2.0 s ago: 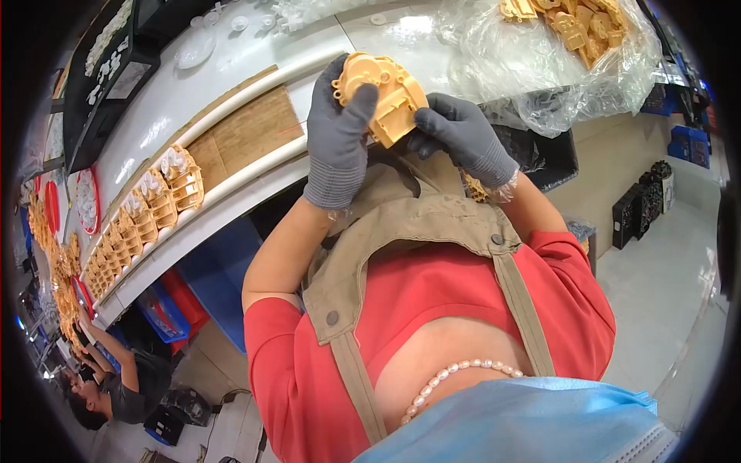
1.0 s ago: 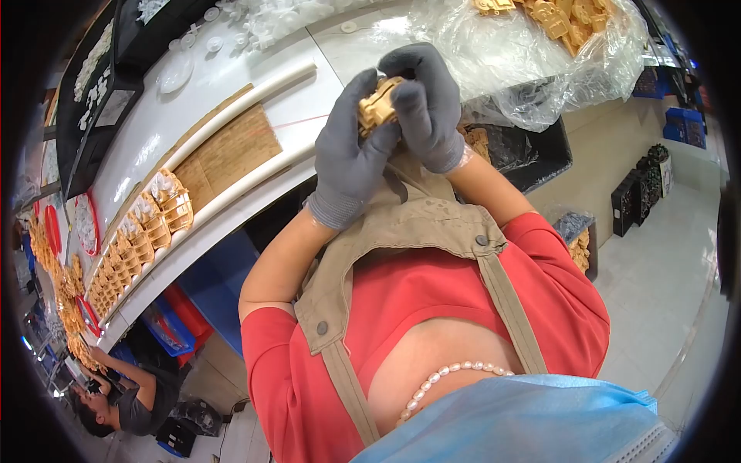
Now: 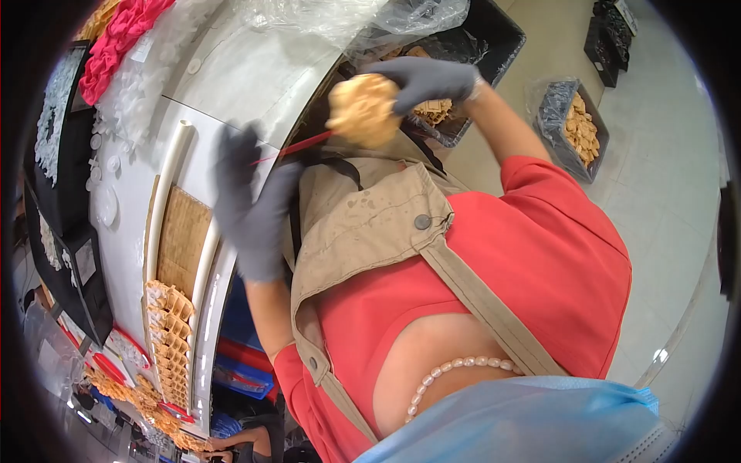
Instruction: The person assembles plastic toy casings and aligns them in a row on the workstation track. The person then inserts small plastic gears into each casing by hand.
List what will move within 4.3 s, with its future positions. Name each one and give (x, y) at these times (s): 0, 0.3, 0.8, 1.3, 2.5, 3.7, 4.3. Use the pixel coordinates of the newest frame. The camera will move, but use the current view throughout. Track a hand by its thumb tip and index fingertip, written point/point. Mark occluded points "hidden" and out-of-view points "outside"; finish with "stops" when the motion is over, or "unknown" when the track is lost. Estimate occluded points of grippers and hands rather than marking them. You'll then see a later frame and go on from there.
orange plastic toy casing: (364, 110) (416, 75) hidden hidden hidden hidden hidden
orange casing half with gears: (170, 299) (169, 302) (178, 247) (200, 183) (243, 141) (246, 137) (245, 131)
orange plastic casing cover: hidden hidden hidden outside (237, 145) (226, 152) (237, 128)
left hand: (279, 161)/(232, 130) (150, 313)/(140, 325) (177, 256)/(161, 265) (175, 217)/(177, 181) (179, 169)/(192, 129) (253, 153)/(206, 134) (267, 136)/(212, 116)
right hand: (385, 118)/(350, 88) (418, 72)/(413, 76) (415, 101)/(400, 93) outside (267, 135)/(271, 124) (182, 119)/(199, 113) (287, 138)/(261, 98)

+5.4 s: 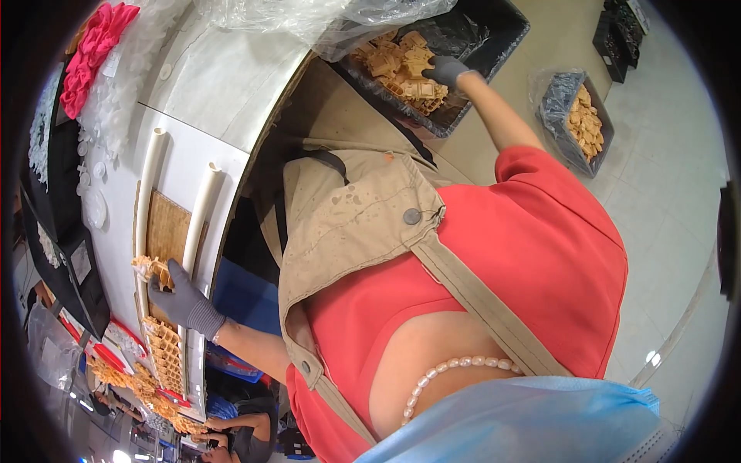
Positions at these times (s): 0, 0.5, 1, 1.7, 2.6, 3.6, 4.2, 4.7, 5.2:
orange casing half with gears: (154, 272) hidden hidden (155, 243) stops
orange plastic toy casing: hidden hidden hidden (425, 75) (438, 71) (398, 91) (380, 105) (378, 94) (421, 71)

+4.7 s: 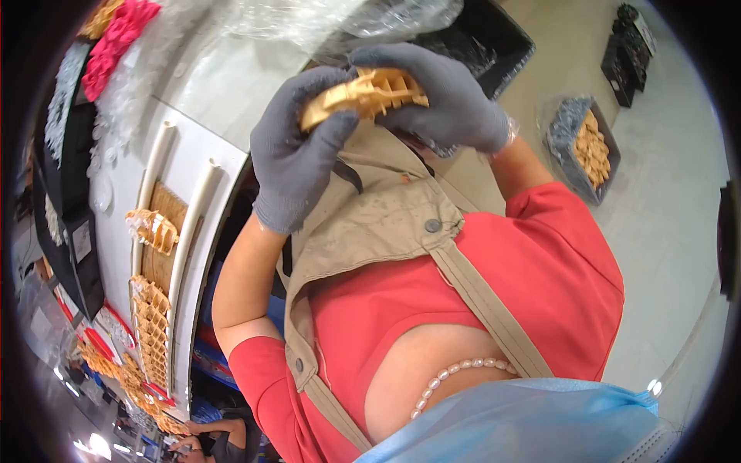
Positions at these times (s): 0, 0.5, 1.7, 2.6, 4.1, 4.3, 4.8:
orange casing half with gears: (153, 230) (153, 230) (159, 176) (215, 154) (260, 105) (417, 61) (418, 85)
orange plastic toy casing: (364, 96) (428, 92) hidden hidden hidden hidden hidden
orange plastic casing cover: hidden hidden outside (218, 144) (263, 99) (420, 58) (418, 83)
orange casing half with gears: (149, 291) (149, 291) (149, 291) (149, 291) (149, 291) (144, 288) (153, 243)
left hand: (355, 115)/(334, 69) (146, 259)/(129, 256) (153, 195)/(149, 162) (189, 150)/(193, 125) (174, 176)/(157, 147) (139, 267)/(122, 278) (158, 236)/(140, 242)
right hand: (381, 120)/(362, 52) (432, 90)/(438, 91) outside (249, 141)/(258, 130) (293, 107)/(268, 71) (437, 65)/(409, 58) (412, 82)/(420, 83)

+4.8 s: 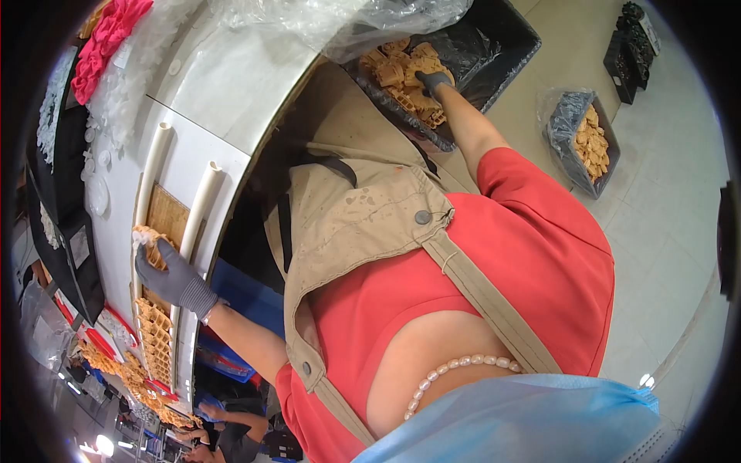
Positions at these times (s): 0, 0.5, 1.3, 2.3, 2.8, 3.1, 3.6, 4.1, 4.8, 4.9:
orange casing half with gears: (153, 247) (154, 218) (216, 136) (249, 121) (246, 126) (245, 130) (239, 135) (198, 126) (442, 74) (434, 80)
orange plastic casing cover: hidden outside outside (245, 119) (242, 124) (237, 130) (235, 138) (186, 124) (443, 71) (434, 78)
left hand: (159, 241)/(140, 248) (144, 230)/(137, 209) (190, 149)/(194, 118) (196, 146)/(216, 109) (195, 142)/(214, 102) (219, 139)/(209, 106) (267, 146)/(216, 113) (187, 159)/(173, 110) (142, 283)/(130, 285) (147, 295)/(136, 302)
right hand: (415, 73)/(423, 74) outside outside (276, 122)/(282, 116) (281, 119)/(286, 103) (241, 83)/(245, 68) (205, 76)/(213, 89) (237, 147)/(209, 86) (453, 68)/(448, 70) (440, 89)/(439, 86)

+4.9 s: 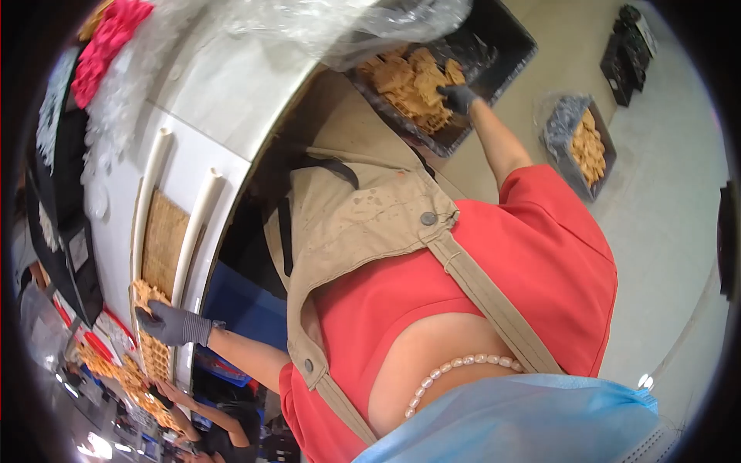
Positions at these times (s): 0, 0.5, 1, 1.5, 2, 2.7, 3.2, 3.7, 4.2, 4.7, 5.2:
orange plastic casing half: (150, 296) (158, 253) (163, 207) (159, 186) (209, 148) (178, 198) (154, 221) (178, 173) (179, 168) (177, 164) (181, 156)
orange plastic casing cover: hidden hidden outside outside outside (273, 13) outside stops
orange plastic casing half: hidden (147, 301) (147, 301) (147, 301) (147, 301) (147, 301) (147, 301) (144, 297) (159, 217) (161, 202) (169, 198)
left hand: (146, 298)/(136, 305) (169, 246)/(147, 252) (173, 204)/(129, 204) (135, 199)/(153, 164) (181, 171)/(199, 128) (157, 223)/(153, 185) (140, 239)/(134, 216) (156, 283)/(138, 286) (181, 241)/(161, 231) (184, 232)/(166, 228) (139, 334)/(131, 352)
right hand: (436, 94)/(436, 92) outside unknown

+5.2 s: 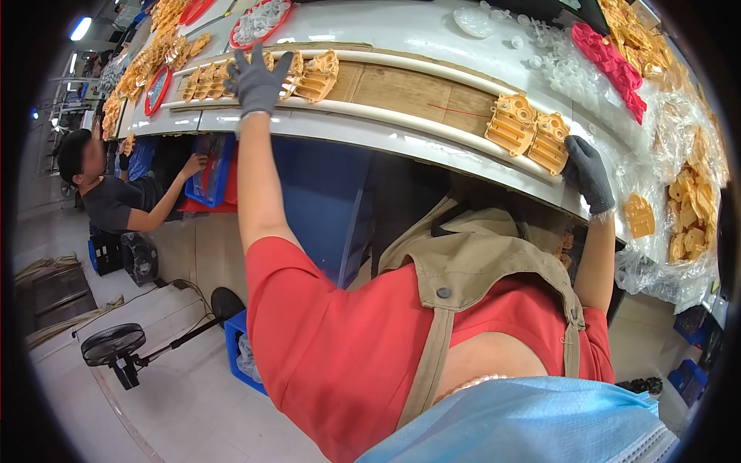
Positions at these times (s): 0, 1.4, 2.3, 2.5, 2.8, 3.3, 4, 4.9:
row of four orange casing halves: (278, 75) (402, 89) stops
row of three orange casing halves: (204, 82) (204, 82) (200, 83) (210, 83) (218, 81) (265, 77) (283, 58) (283, 58)
left hand: (294, 55)/(258, 42) (509, 164)/(509, 111) (239, 56)/(211, 53) (215, 73)/(194, 77) (233, 68)/(208, 74) (287, 70)/(252, 70) (360, 83)/(353, 61) (438, 79)/(435, 56)
right hand: (569, 136)/(557, 140) (517, 148)/(528, 110) (566, 130)/(580, 106) (561, 125)/(576, 103) (547, 113)/(558, 86) (540, 115)/(550, 88) (540, 40)/(540, 16) (525, 54)/(520, 41)

